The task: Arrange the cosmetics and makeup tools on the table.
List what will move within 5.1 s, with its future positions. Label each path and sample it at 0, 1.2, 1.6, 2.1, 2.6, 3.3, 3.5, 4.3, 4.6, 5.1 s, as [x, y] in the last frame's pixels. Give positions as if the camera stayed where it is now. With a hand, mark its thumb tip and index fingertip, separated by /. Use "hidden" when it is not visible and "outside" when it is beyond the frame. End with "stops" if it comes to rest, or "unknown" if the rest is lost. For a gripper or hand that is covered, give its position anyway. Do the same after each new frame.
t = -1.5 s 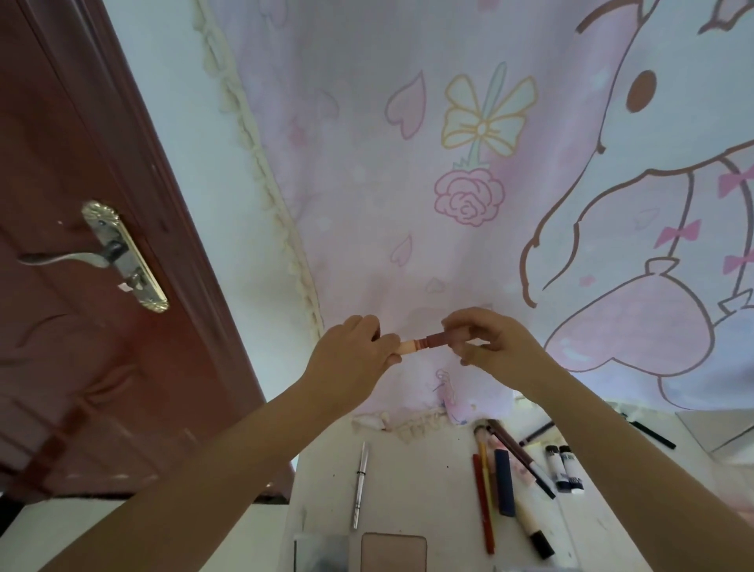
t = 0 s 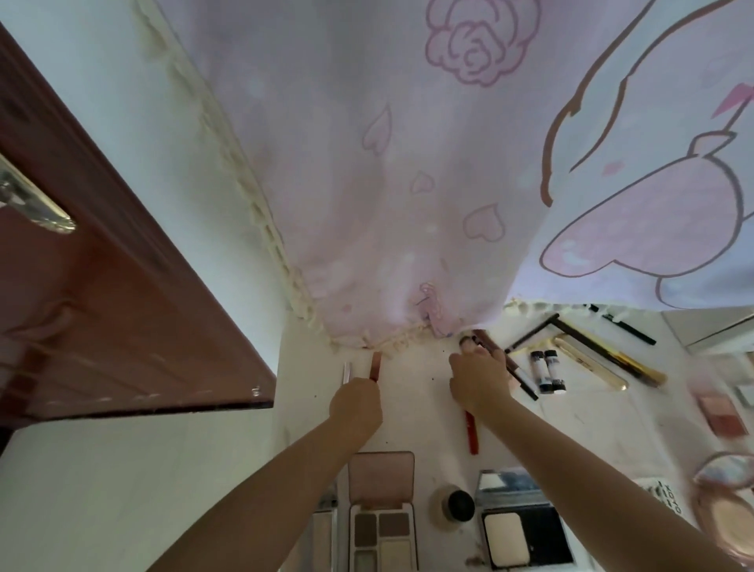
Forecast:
slim beige tube with brown cap: [373, 374] [371, 418] stops
red eyeliner pen: [471, 429] [438, 364] [444, 340] [415, 346] [424, 355] [400, 393] [399, 387] [388, 415] stops
navy rectangular lipstick: [491, 397] [491, 397] [491, 397] [491, 397] [491, 397] [491, 397] [491, 397] [489, 378] [480, 375] [474, 389]
left hand: [368, 402]/[364, 397] [424, 363]/[417, 375] [431, 337]/[411, 340] [407, 339]/[390, 347] [412, 353]/[396, 357] [402, 392]/[389, 396] [396, 393]/[388, 397] [419, 359]/[404, 350] [437, 368]/[431, 354] [453, 404]/[458, 390]
right hand: [457, 371]/[454, 364] [457, 343]/[462, 354] [510, 315]/[506, 323] [478, 322]/[479, 331] [444, 338]/[444, 347] [485, 350]/[487, 362] [479, 360]/[500, 363] [475, 389]/[483, 372] [469, 385]/[460, 369] [474, 400]/[471, 384]

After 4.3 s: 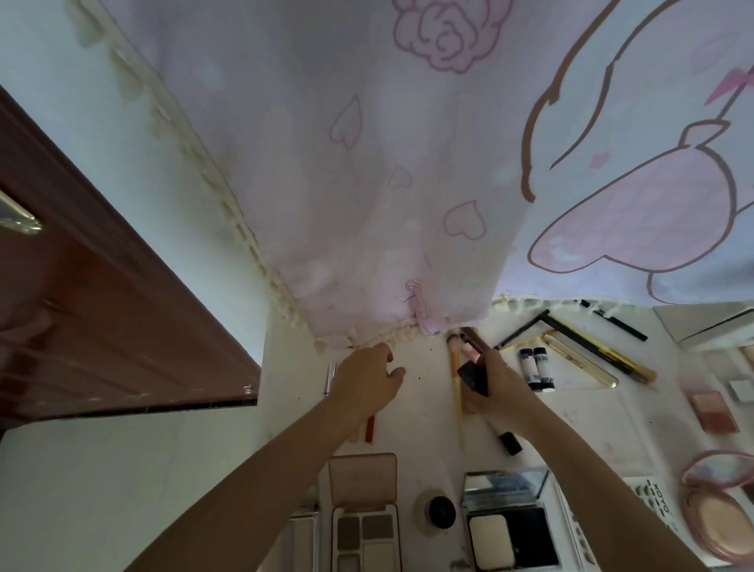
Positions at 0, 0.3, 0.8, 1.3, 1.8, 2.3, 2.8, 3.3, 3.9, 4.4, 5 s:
navy rectangular lipstick: [474, 379] [463, 379] [457, 397] [519, 358] [455, 382] [402, 386] [392, 390] [392, 393] [394, 409] stops
dusty pink lip gloss: hidden hidden hidden [470, 386] [470, 386] [470, 386] [470, 386] [470, 386] [470, 386] [466, 372] [431, 336]
left hand: [403, 360]/[389, 350] [420, 370]/[415, 355] [435, 407]/[441, 393] [383, 372]/[376, 365] [409, 383]/[403, 380] [377, 370]/[390, 367] [376, 375]/[398, 376] [374, 373]/[398, 371] [375, 373]/[383, 361] [419, 371]/[414, 350] [423, 339]/[413, 317]
right hand: [461, 390]/[470, 372] [453, 387]/[443, 371] [455, 404]/[452, 388] [506, 362]/[496, 344] [459, 392]/[449, 373] [408, 397]/[416, 394] [391, 415]/[402, 412] [381, 418]/[403, 415] [467, 352]/[479, 359] [471, 351]/[475, 346] [453, 331]/[438, 333]

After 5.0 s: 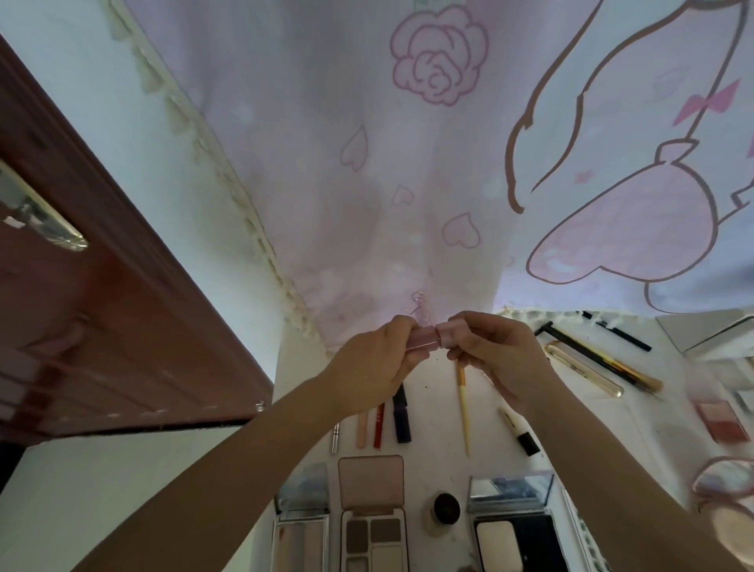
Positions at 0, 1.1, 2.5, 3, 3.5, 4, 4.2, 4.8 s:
navy rectangular lipstick: [401, 414] [401, 414] [401, 414] [401, 414] [398, 406] [407, 394] [422, 357] [428, 352]
dusty pink lip gloss: [432, 337] [430, 344] [419, 369] [397, 351] [328, 369] [324, 375] [364, 368] [401, 358]
left hand: [425, 340]/[416, 321] [419, 347]/[415, 342] [419, 377]/[401, 384] [396, 364]/[384, 372] [337, 379]/[332, 374] [331, 385]/[326, 387] [367, 378]/[367, 370] [403, 361]/[405, 364]
right hand: [453, 332]/[438, 332] [447, 317]/[444, 354] [432, 351]/[429, 361] [412, 334]/[403, 332] [383, 402]/[409, 382] [402, 390]/[413, 385] [421, 366]/[425, 357] [425, 372]/[420, 353]

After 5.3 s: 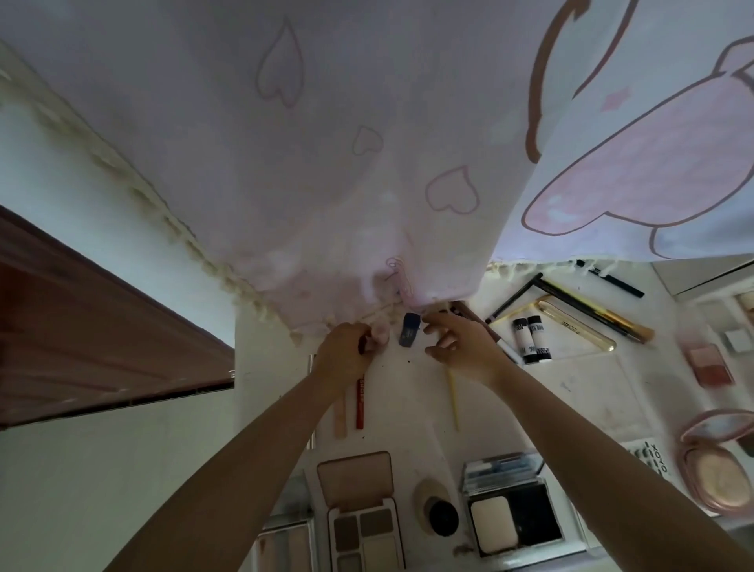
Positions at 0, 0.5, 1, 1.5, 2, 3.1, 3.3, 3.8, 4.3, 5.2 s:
slim pale pink tube: [474, 343] [474, 343] [492, 350] [473, 359] [465, 364] [375, 377] [376, 370] [380, 364] [384, 371] [384, 371]
beige concealer with black cap: [518, 396] [518, 396] [518, 396] [518, 396] [518, 396] [518, 396] [518, 396] [518, 396] [507, 387] [480, 366]
left hand: [376, 343]/[373, 342] [369, 365]/[362, 358] [483, 357]/[461, 335] [451, 364]/[431, 360] [437, 370]/[425, 399] [386, 378]/[381, 369] [384, 367]/[379, 365] [384, 367]/[378, 363] [373, 374]/[366, 358] [462, 384]/[466, 365]
right hand: [426, 348]/[420, 318] [482, 350]/[490, 346] [508, 337]/[504, 352] [506, 327]/[502, 355] [504, 329]/[493, 351] [463, 391]/[457, 355] [462, 399]/[454, 363] [461, 397]/[451, 358] [470, 388]/[462, 361] [493, 367]/[498, 362]

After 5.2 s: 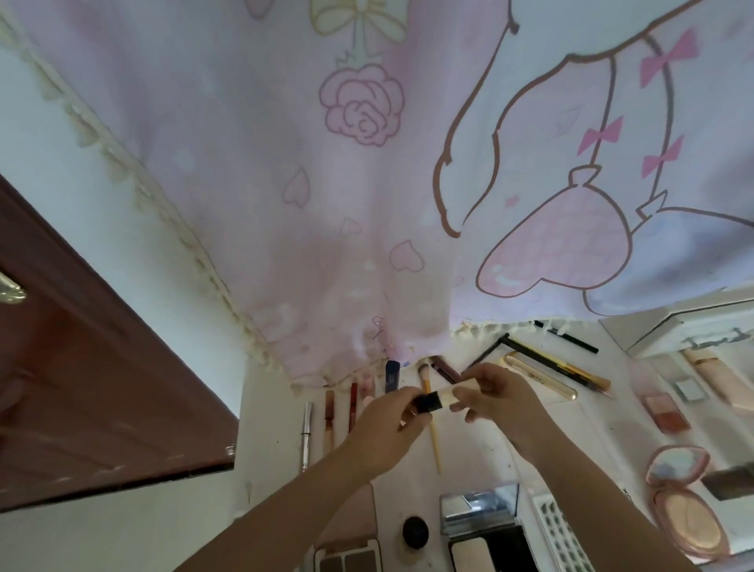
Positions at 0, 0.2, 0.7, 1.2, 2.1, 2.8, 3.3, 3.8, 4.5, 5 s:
beige concealer with black cap: [445, 397] [432, 386] [376, 371] [427, 370] [429, 363] [431, 362] [423, 360] [415, 370] [389, 389] [403, 407]
left hand: [429, 411]/[434, 397] [409, 387]/[420, 382] [375, 337]/[391, 343] [425, 369]/[426, 369] [441, 358]/[408, 360] [426, 369]/[419, 377] [414, 362]/[405, 361] [408, 368]/[398, 371] [388, 401]/[371, 393] [376, 422]/[370, 398]
right hand: [452, 393]/[454, 387] [452, 376]/[441, 388] [452, 358]/[456, 383] [435, 333]/[466, 377] [434, 328]/[462, 366] [454, 361]/[454, 358] [444, 363]/[434, 345] [431, 359]/[423, 355] [408, 386]/[399, 363] [413, 400]/[410, 396]

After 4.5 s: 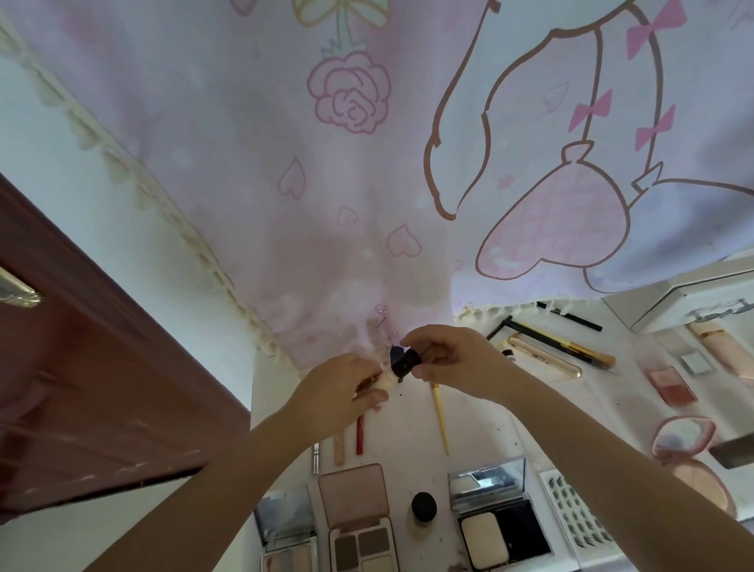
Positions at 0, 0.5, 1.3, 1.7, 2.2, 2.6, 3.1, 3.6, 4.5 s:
beige concealer with black cap: [392, 372] [408, 390] [393, 375] [395, 381] [395, 381] [395, 381] [395, 381] [395, 381] hidden
small white bottle with black cap: [508, 355] [508, 355] [508, 355] [508, 355] [508, 355] [498, 347] [571, 305] [585, 294] [570, 305]
left hand: [392, 384]/[375, 377] [382, 406]/[376, 384] [300, 444]/[286, 442] [300, 412]/[287, 388] [356, 386]/[346, 397] [432, 372]/[421, 345] [555, 303]/[543, 313] [510, 273]/[541, 313] [502, 289]/[532, 334]
right hand: [411, 368]/[400, 345] [417, 384]/[414, 379] [387, 374]/[388, 362] [466, 376]/[465, 367] [488, 365]/[494, 359] [496, 342]/[499, 341] [567, 271]/[555, 286] [590, 262]/[583, 268] [558, 300]/[564, 285]

